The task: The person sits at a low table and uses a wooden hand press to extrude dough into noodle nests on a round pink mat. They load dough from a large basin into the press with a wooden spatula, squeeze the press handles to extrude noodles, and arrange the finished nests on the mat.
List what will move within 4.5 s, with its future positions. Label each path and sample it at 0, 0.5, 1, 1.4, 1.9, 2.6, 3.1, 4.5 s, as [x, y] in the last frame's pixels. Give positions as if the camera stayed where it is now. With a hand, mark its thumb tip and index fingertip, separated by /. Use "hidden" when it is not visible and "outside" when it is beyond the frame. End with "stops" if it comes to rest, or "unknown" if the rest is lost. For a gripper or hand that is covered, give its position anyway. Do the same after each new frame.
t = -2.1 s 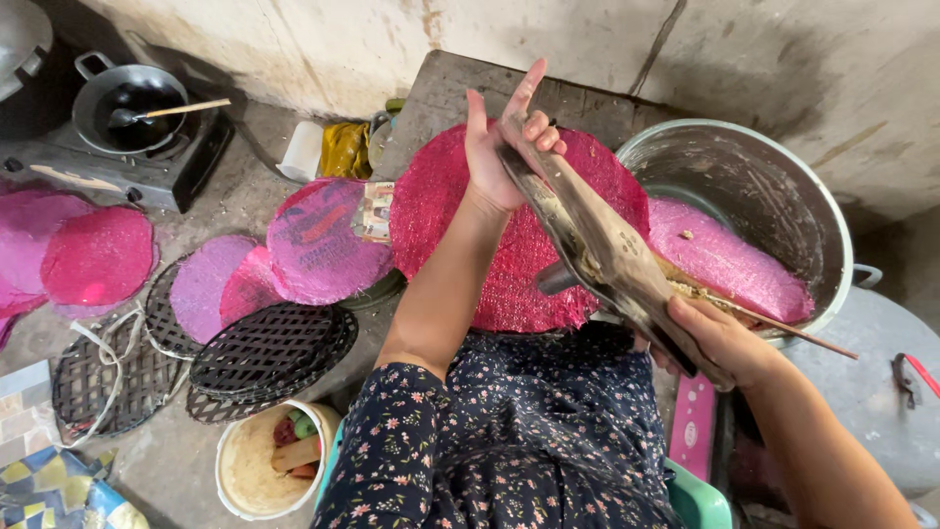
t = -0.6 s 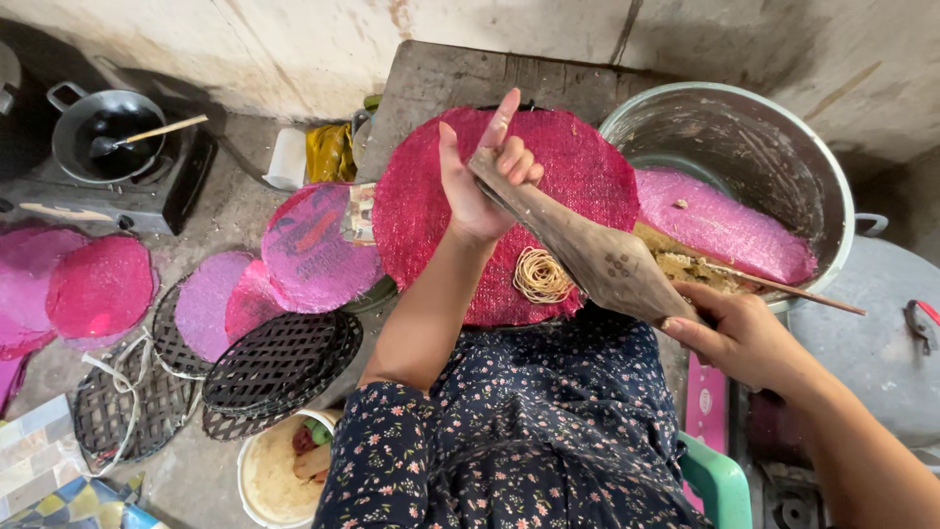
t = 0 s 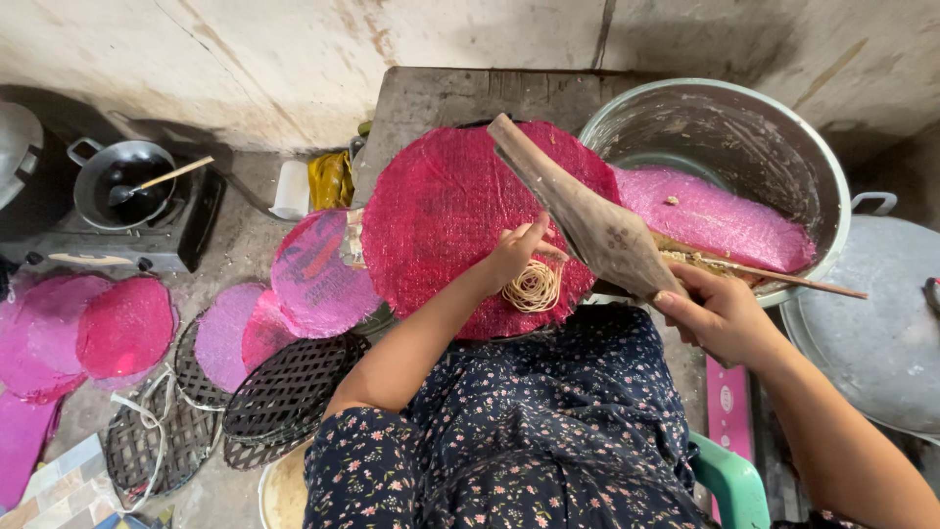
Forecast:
wooden press half with metal barrel: [577, 247] [572, 215] [645, 275] [565, 235] [511, 203] [461, 240] [457, 248] [477, 241]
wooden press half with plunger: [613, 241] [603, 201] [706, 231] [816, 276] [650, 209] [569, 265] [565, 269] [550, 277]
long wooden spatula: [764, 273] [764, 273] [764, 273] [764, 273] [756, 267] [730, 235] [736, 232] [649, 273]
left hand: [543, 224]/[559, 244] [574, 227]/[559, 182] [640, 268]/[637, 256] [587, 267]/[596, 231] [565, 228]/[574, 179] [507, 268]/[509, 204] [506, 280]/[512, 218] [506, 252]/[519, 219]
right hand: [662, 300]/[656, 271] [647, 265]/[624, 257] [676, 241]/[698, 178] outside [698, 277]/[706, 261] [720, 259]/[703, 241] [728, 245]/[720, 237] [628, 292]/[616, 276]

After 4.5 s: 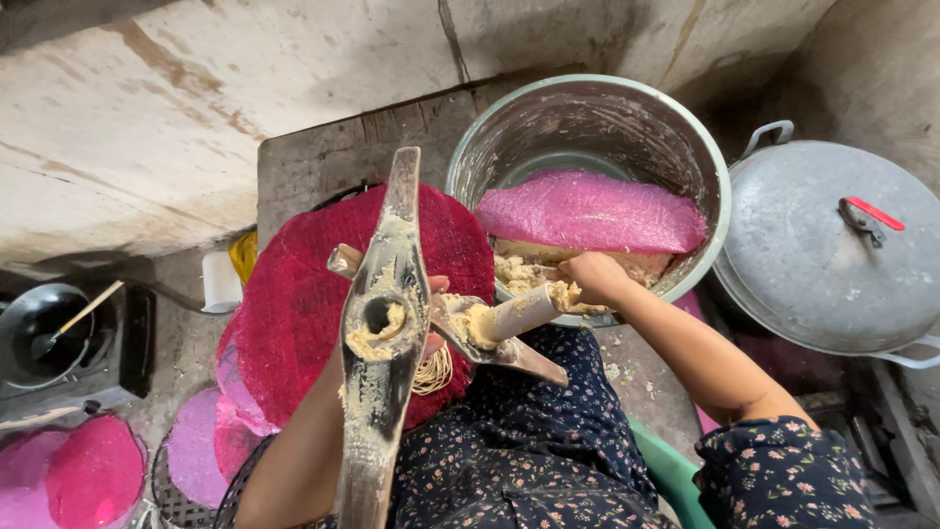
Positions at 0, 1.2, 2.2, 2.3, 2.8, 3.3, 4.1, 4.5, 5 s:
wooden press half with metal barrel: [383, 316] [381, 320] [558, 258] [562, 246] [554, 200] [557, 200] [560, 201] [539, 192] [571, 208]
wooden press half with plunger: [470, 326] [464, 340] [546, 309] [551, 294] [553, 265] [567, 261] [563, 268] [554, 264] [578, 263]
long wooden spatula: [580, 275] [588, 264] [697, 276] [680, 279] [607, 249] [633, 232] [662, 231] [670, 221] [657, 229]
left hand: [414, 318]/[422, 275] [432, 346]/[425, 287] [553, 284]/[554, 252] [561, 264]/[562, 238] [550, 215]/[548, 203] [562, 215]/[556, 196] [553, 217]/[551, 209] [543, 209]/[544, 201] [565, 223]/[561, 211]
right hand: [576, 289]/[561, 275] [588, 273]/[584, 273] [737, 245]/[713, 210] [718, 230]/[701, 195] [615, 212]/[594, 193] [643, 184]/[641, 174] [658, 187]/[665, 165] [658, 181]/[668, 154] [630, 200]/[662, 185]

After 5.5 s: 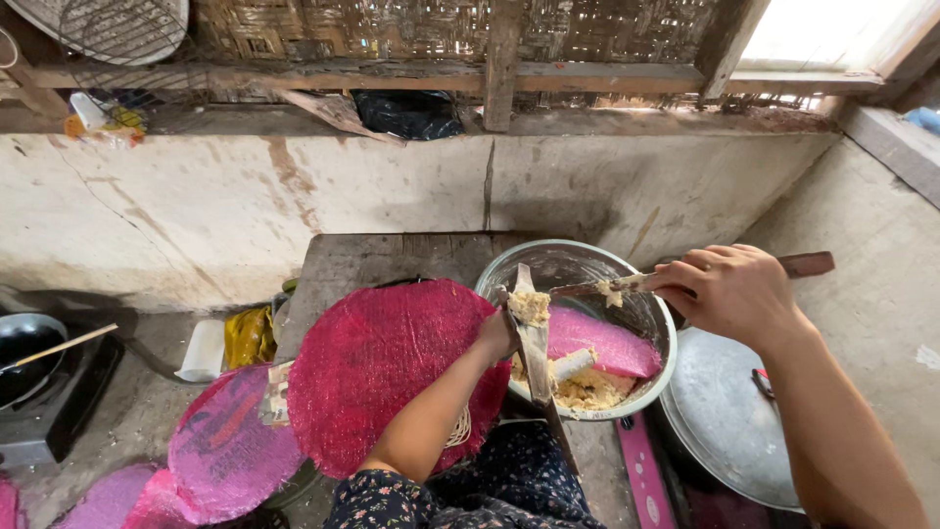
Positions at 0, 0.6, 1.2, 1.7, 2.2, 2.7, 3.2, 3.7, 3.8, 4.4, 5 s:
wooden press half with metal barrel: [529, 313] [546, 330] [539, 323] [532, 328] [546, 318] [532, 312] [529, 306] [519, 300] [527, 304] [550, 312] [542, 315]
long wooden spatula: [676, 279] [624, 301] [653, 306] [644, 312] [620, 367] [616, 376] [613, 376] [642, 367] [645, 352] [661, 336] [644, 328]
left hand: [535, 326]/[528, 312] [550, 340]/[545, 328] [536, 337]/[533, 328] [533, 342]/[528, 338] [553, 332]/[546, 321] [536, 323]/[529, 315] [531, 320]/[528, 309] [537, 308]/[536, 290] [539, 319]/[537, 302] [556, 324]/[552, 309] [528, 290]/[555, 299]
right hand: [647, 295]/[647, 287] [593, 323]/[587, 315] [636, 320]/[641, 308] [623, 328]/[620, 311] [620, 367]/[625, 360] [614, 377]/[624, 368] [614, 378]/[622, 367] [634, 377]/[641, 362] [641, 362]/[651, 347] [658, 345]/[670, 334] [646, 339]/[653, 326]

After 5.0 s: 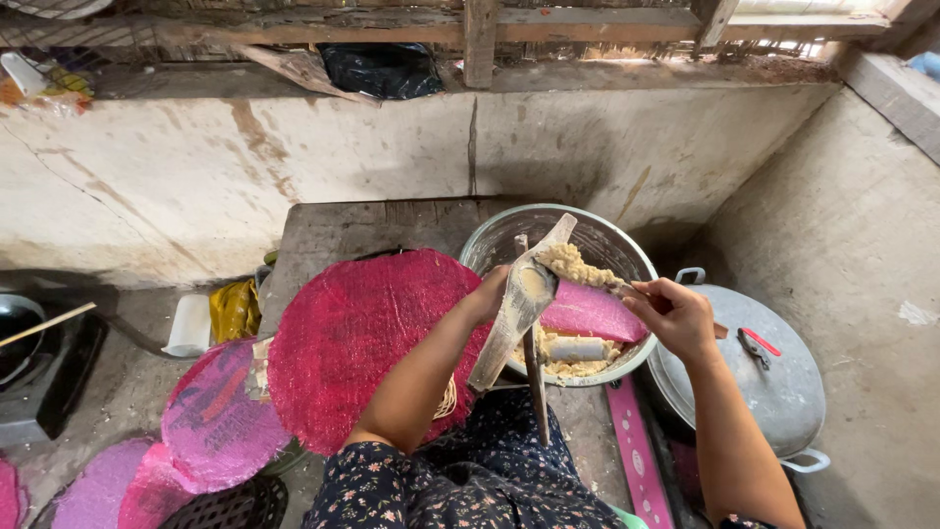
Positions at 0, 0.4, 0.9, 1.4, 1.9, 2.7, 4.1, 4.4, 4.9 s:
wooden press half with metal barrel: [530, 282] [459, 250] [427, 242] [509, 293] [481, 310] [329, 365] [417, 413] [462, 384] [448, 375]
wooden press half with plunger: [533, 348] [524, 332] [511, 304] [528, 256] [483, 248] [496, 327] [476, 354] [502, 331] [484, 345]
long wooden spatula: [632, 292] [638, 303] [607, 329] [601, 329] [581, 318] [592, 370] stops
left hand: [515, 257]/[543, 265] [486, 283]/[501, 260] [457, 264]/[466, 244] [521, 275]/[517, 255] [477, 294]/[477, 265] [348, 389]/[328, 287] [305, 364]/[327, 239] [360, 306]/[362, 228] [296, 292]/[333, 293]
right hand: [634, 304]/[642, 290] [646, 316]/[647, 305] [616, 338]/[621, 325] [605, 340]/[610, 333] [589, 336]/[595, 331] [539, 335]/[466, 353] [579, 401]/[500, 407] [591, 370]/[521, 388] [562, 381]/[538, 385]

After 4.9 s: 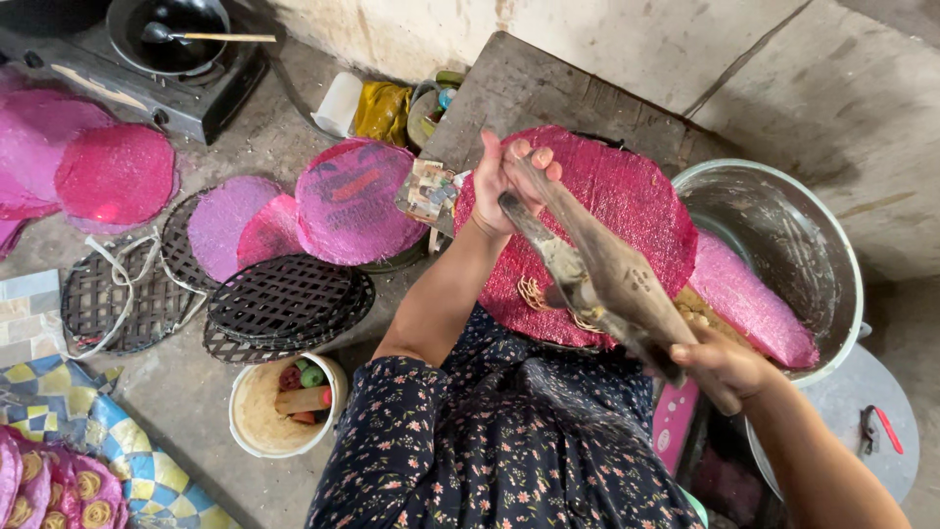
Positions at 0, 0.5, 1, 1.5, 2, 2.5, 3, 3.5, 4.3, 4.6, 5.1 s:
wooden press half with metal barrel: [573, 282] [571, 280] [555, 298] [549, 284] [576, 247] [521, 228] [498, 217] [473, 216] [490, 232] [533, 218] [568, 232]
wooden press half with plunger: [624, 276] [629, 282] [611, 311] [600, 305] [630, 262] [559, 218] [539, 212] [518, 217] [537, 238] [570, 217] [598, 221]
left hand: [479, 128]/[518, 149] [463, 124]/[508, 155] [458, 147]/[506, 175] [546, 274]/[558, 272] [518, 193]/[521, 179] [398, 85]/[470, 50] [372, 89]/[441, 42] [341, 87]/[414, 37] [505, 231]/[516, 229] [493, 182]/[496, 170] [486, 75]/[546, 61]
right hand: [676, 349]/[637, 333] [684, 375]/[656, 338] [657, 400]/[634, 349] [645, 394]/[621, 343] [655, 358]/[631, 331] [600, 268]/[588, 278] [596, 284]/[591, 276] [577, 292]/[571, 268] [585, 310]/[576, 285] [598, 292]/[590, 276] [634, 270]/[616, 281]

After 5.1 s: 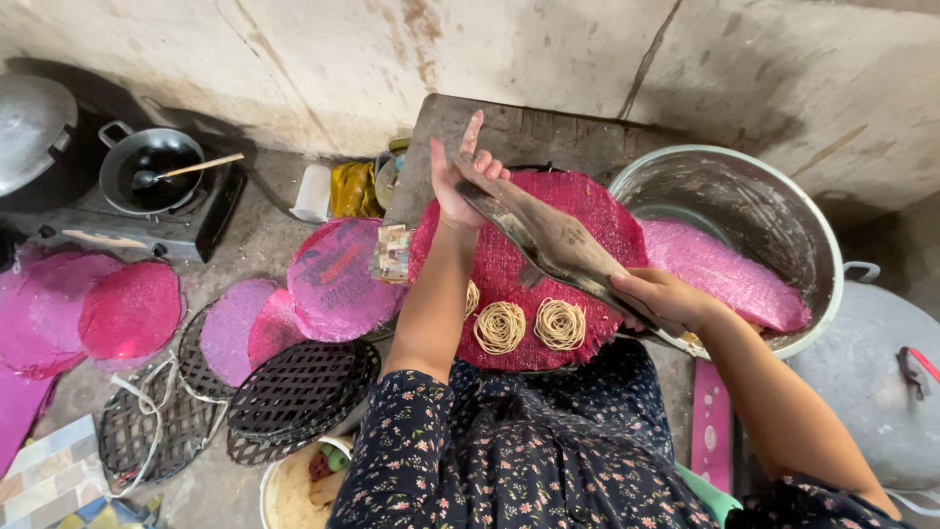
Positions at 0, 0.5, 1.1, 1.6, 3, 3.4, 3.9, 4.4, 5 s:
wooden press half with metal barrel: [540, 257] [521, 251] [528, 257] [533, 262] [628, 309] [595, 290] [545, 224] [523, 237] [531, 242]
wooden press half with plunger: [566, 240] [548, 235] [539, 254] [568, 258] [694, 292] [815, 317] [680, 275] [655, 282] [653, 287]
long wooden spatula: [746, 351] [746, 351] [746, 351] [746, 351] [746, 351] [746, 351] [705, 350] [715, 333] [697, 333]
left hand: [423, 140]/[475, 112] [407, 142]/[453, 111] [394, 153]/[442, 122] [535, 236]/[543, 246] [613, 310]/[599, 297] [601, 313]/[616, 284] [590, 244]/[586, 212] [573, 260]/[573, 227] [576, 268]/[578, 232]
right hand: [613, 276]/[604, 291] [604, 283]/[604, 276] [591, 298]/[595, 274] [615, 313]/[606, 307] [673, 293]/[692, 248] [929, 332]/outside [696, 357]/[694, 354] [695, 341]/[704, 349] [667, 341]/[677, 344]

